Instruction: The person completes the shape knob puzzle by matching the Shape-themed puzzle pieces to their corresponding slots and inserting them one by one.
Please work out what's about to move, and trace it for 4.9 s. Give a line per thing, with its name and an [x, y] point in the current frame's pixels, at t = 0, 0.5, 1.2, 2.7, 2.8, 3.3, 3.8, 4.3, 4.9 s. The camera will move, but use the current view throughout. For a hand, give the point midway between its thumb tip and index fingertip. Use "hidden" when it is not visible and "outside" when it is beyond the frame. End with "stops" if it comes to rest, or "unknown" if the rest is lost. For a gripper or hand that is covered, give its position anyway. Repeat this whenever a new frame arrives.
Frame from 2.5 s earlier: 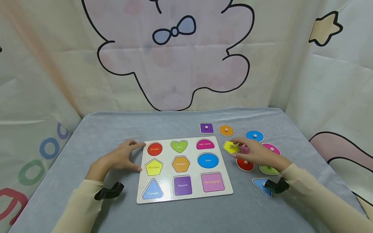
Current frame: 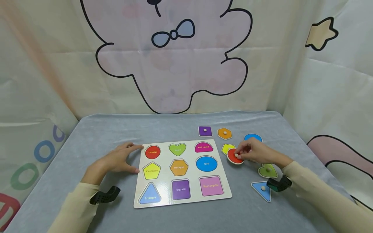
red circle puzzle piece: [235, 157] [224, 153] [214, 151] [178, 144] [176, 145] [165, 151] [156, 151] [152, 152] [152, 152]
right hand: [239, 158] [227, 155] [217, 152] [181, 146] [179, 146] [167, 151] [158, 153] [154, 153] [153, 154]

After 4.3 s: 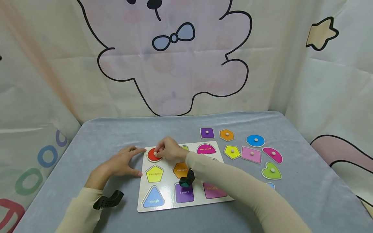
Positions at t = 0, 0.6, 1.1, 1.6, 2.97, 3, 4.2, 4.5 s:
right hand: [156, 156] [155, 156] [156, 153] [172, 150] [233, 142] [234, 142] [263, 157] [271, 164]

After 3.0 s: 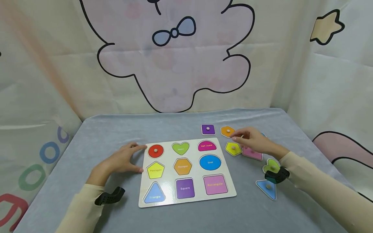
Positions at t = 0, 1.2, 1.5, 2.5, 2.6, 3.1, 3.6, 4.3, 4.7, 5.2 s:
green heart puzzle piece: [272, 167] [272, 167] [272, 167] [272, 169] [272, 169] [273, 168] [265, 157] [246, 148] [242, 146] [232, 142]
right hand: [235, 140] [265, 155] [273, 161] [277, 169] [277, 169] [277, 168] [271, 158] [252, 150] [246, 147] [236, 143]

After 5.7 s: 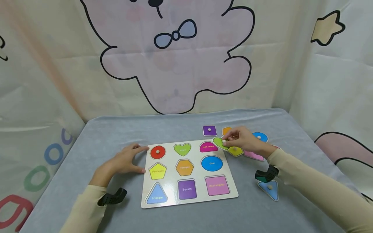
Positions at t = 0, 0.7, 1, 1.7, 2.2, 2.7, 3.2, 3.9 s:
green heart puzzle piece: [221, 143] [208, 140] [201, 139] [184, 145] [182, 148] stops
right hand: [226, 143] [212, 141] [205, 140] [188, 145] [185, 148] stops

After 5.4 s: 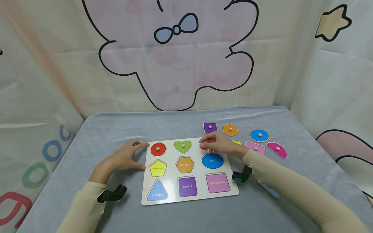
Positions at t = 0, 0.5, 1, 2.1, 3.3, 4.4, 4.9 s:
magenta semicircle puzzle piece: [277, 150] [277, 150] [277, 150] hidden [277, 149] [277, 144] [269, 139]
right hand: [202, 145] [218, 144] [230, 144] [259, 144] [279, 147] [281, 145] [274, 139]

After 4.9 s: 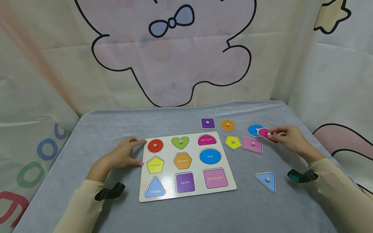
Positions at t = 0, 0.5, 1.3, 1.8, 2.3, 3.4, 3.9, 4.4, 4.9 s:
magenta semicircle puzzle piece: [267, 135] [259, 132] [245, 130] [238, 130] [234, 131] [228, 132] [224, 133] [216, 136] [209, 139]
right hand: [271, 135] [264, 132] [249, 131] [243, 131] [238, 132] [231, 133] [227, 134] [220, 136] [212, 140]

